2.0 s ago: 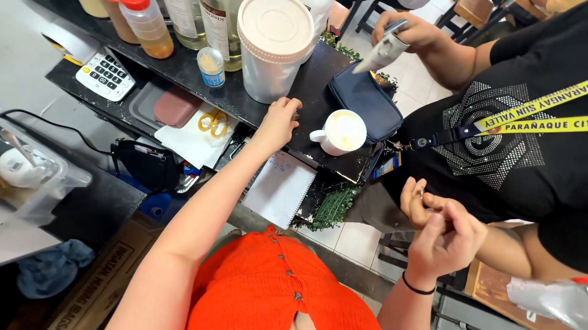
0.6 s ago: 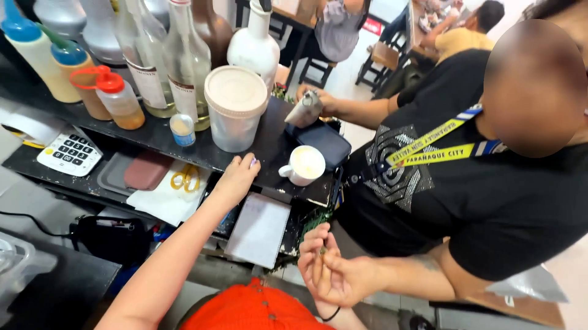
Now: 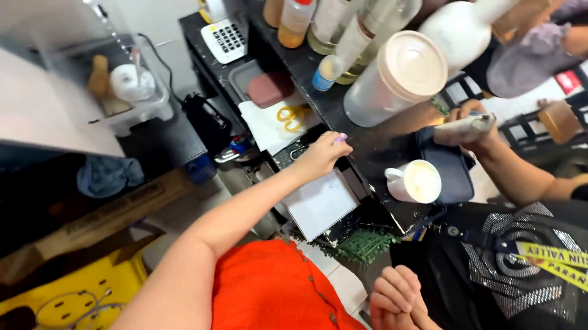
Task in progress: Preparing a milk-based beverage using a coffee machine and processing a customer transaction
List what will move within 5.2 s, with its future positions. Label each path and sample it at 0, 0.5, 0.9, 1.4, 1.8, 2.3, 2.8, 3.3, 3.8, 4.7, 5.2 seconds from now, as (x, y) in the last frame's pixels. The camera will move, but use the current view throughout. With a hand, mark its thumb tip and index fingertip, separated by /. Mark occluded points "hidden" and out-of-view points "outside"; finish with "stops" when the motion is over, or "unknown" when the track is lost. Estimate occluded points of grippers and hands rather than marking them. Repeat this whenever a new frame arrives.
folded purple banknote: (341, 139) (253, 173) hidden hidden hidden hidden (272, 174) (280, 209) hidden hidden hidden
blue pen: hidden (307, 167) (307, 167) (307, 167) (307, 167) (307, 167) (320, 190) (335, 216) (327, 208) (319, 209) (319, 208)
left hand: (339, 152)/(347, 151) (257, 157)/(257, 161) (246, 112)/(254, 109) (255, 92)/(245, 88) (251, 80)/(247, 84) (270, 153)/(269, 155) (281, 178)/(280, 184) (290, 212)/(284, 218) (297, 199)/(306, 194) (291, 194)/(302, 196) (291, 194)/(302, 196)
right hand: (402, 277)/(416, 289) (387, 270)/(394, 276) (393, 273)/(387, 265) (339, 212)/(324, 204) (318, 199)/(323, 192) (257, 158)/(263, 145) (302, 169)/(312, 169) (344, 203)/(336, 198) (319, 190)/(320, 198) (318, 193)/(314, 201) (319, 193)/(315, 201)

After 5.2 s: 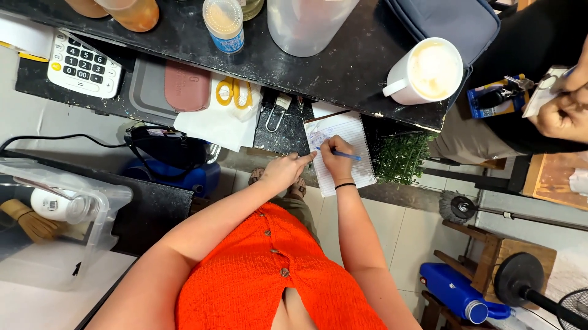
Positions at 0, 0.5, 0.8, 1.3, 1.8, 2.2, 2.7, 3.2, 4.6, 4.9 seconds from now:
blue pen: (339, 154) (342, 154) (342, 153) (344, 154) (348, 152) (349, 150) (349, 150) (356, 150) hidden hidden
dusty pink wallet: (187, 87) (187, 87) (187, 87) (187, 87) (187, 87) (187, 87) (187, 87) (187, 87) (182, 100) (214, 168)
left hand: (304, 165)/(315, 156) (303, 165)/(315, 156) (302, 165)/(315, 156) (303, 165)/(316, 155) (302, 166)/(315, 156) (302, 167)/(315, 157) (301, 166)/(315, 156) (301, 166)/(315, 156) (180, 92)/(176, 99) (202, 166)/(200, 179)
right hand: (328, 140)/(330, 152) (330, 141)/(331, 151) (330, 141)/(331, 151) (332, 141)/(332, 150) (337, 141)/(337, 151) (337, 140)/(338, 149) (339, 140)/(340, 149) (342, 139)/(343, 148) (263, 152)/(258, 148) (239, 157)/(227, 160)

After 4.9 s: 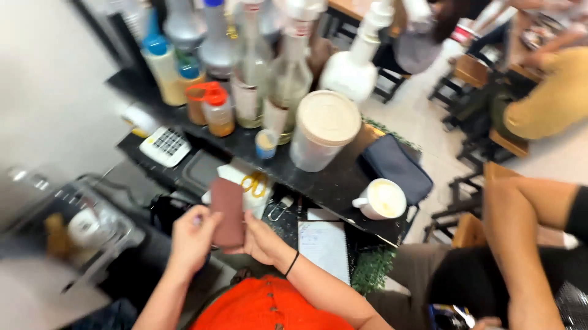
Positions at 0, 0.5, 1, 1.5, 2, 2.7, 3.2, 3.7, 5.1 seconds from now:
dusty pink wallet: (227, 214) (239, 235) (254, 269) (261, 298) (254, 263) (223, 195) (221, 179) (197, 193) (223, 164)
left hand: (218, 213)/(212, 222) (245, 267)/(228, 259) (239, 306)/(236, 305) (234, 271)/(232, 279) (239, 243)/(239, 244) (213, 201)/(201, 167) (217, 189)/(222, 171) (200, 192)/(194, 180) (230, 166)/(228, 166)
right hand: (246, 213)/(234, 218) (247, 222)/(234, 232) (258, 247)/(253, 250) (269, 281)/(243, 275) (250, 255)/(248, 236) (233, 193)/(214, 189) (219, 177)/(214, 170) (215, 180)/(209, 174) (229, 180)/(232, 177)

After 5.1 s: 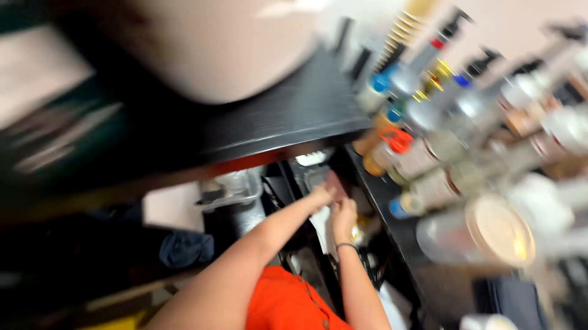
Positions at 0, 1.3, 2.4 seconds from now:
left hand: (340, 191)/(335, 190) (4, 296)/outside outside
right hand: (334, 203)/(338, 202) (189, 310)/(185, 301) outside

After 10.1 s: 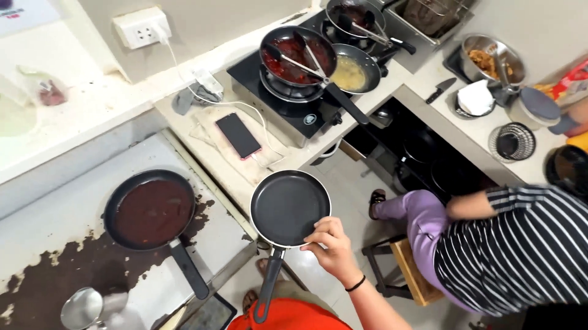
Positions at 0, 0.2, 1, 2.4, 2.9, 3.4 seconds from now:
empty black frying pan with silver rim: (290, 209) (268, 202) (237, 166) hidden hidden outside
frying pan with red sauce and tongs: (298, 57) (298, 57) (300, 56) (20, 246) hidden hidden
right hand: (301, 244)/(307, 240) (286, 237)/(290, 231) (350, 105)/(358, 108) (94, 267)/(108, 268) (288, 282)/(286, 275) outside

